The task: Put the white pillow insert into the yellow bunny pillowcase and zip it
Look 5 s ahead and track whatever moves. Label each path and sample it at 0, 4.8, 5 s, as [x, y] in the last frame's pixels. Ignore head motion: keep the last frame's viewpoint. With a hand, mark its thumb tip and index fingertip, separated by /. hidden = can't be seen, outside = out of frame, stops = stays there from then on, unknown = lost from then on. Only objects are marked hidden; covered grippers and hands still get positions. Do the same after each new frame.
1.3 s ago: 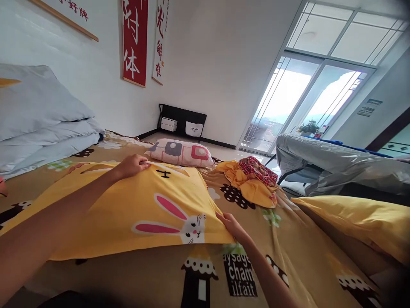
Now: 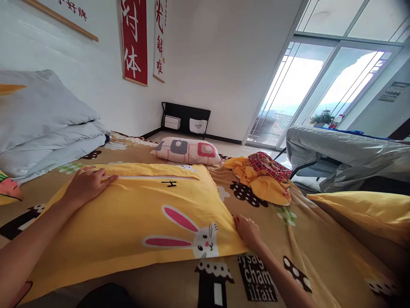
yellow bunny pillowcase with white insert: [131, 218] [166, 221] [159, 221]
left hand: [117, 177]/[105, 180] [170, 158]/[159, 159] [141, 140]/[135, 140]
right hand: [238, 217]/[238, 223] [300, 157]/[295, 167] [322, 143]/[330, 163]

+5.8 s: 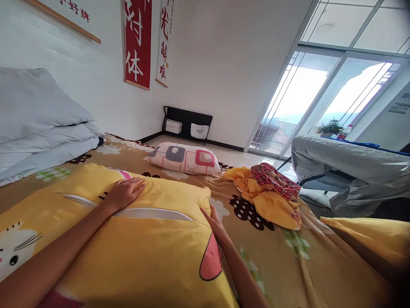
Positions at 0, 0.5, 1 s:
yellow bunny pillowcase with white insert: [125, 240] [125, 236] [108, 234]
left hand: [143, 189]/[143, 183] [141, 191]/[143, 187] [168, 230]/[176, 219]
right hand: [201, 207]/[201, 204] [178, 243]/[171, 231] [184, 238]/[182, 243]

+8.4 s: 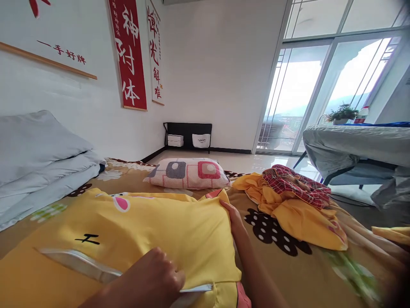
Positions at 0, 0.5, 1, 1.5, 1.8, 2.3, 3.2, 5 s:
yellow bunny pillowcase with white insert: [135, 252] [139, 248] [139, 249] [138, 246] [138, 245] [138, 246] [137, 246] [97, 293]
left hand: [167, 282]/[167, 291] [188, 278]/[174, 284] [201, 273]/[181, 278] [194, 270]/[175, 273] [193, 270]/[176, 276] [198, 269]/[178, 277] [191, 281]/[176, 284] outside
right hand: [219, 200]/[217, 202] [229, 198]/[228, 203] [224, 213]/[223, 211] [223, 212]/[221, 212] [220, 216]/[219, 216] [229, 211]/[225, 212] [219, 203]/[222, 211] [226, 226]/[230, 223]

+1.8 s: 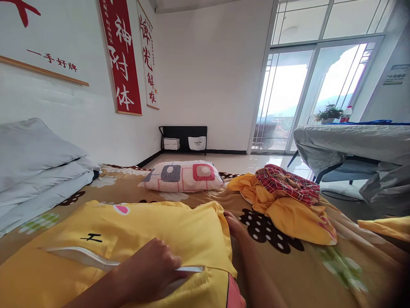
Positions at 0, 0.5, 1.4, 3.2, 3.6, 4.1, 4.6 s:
yellow bunny pillowcase with white insert: [131, 252] [131, 253] [129, 253] [86, 304] hidden hidden outside
left hand: [186, 274]/[169, 281] [190, 273]/[171, 282] [184, 285]/[168, 290] outside unknown
right hand: [215, 218]/[214, 218] [223, 213]/[220, 214] [213, 205]/[216, 213] [214, 228]/[220, 224] [284, 238]/[311, 290] [260, 251]/[241, 225] [238, 299]/[228, 286]

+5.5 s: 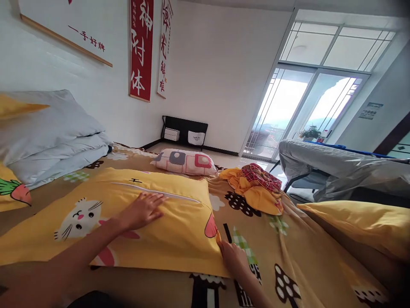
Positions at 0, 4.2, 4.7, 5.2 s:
yellow bunny pillowcase with white insert: [131, 218] [123, 216] [123, 214] [124, 224]
right hand: [222, 241]/[221, 249] [223, 242]/[224, 251] [222, 236]/[221, 246] [213, 219]/[210, 227]

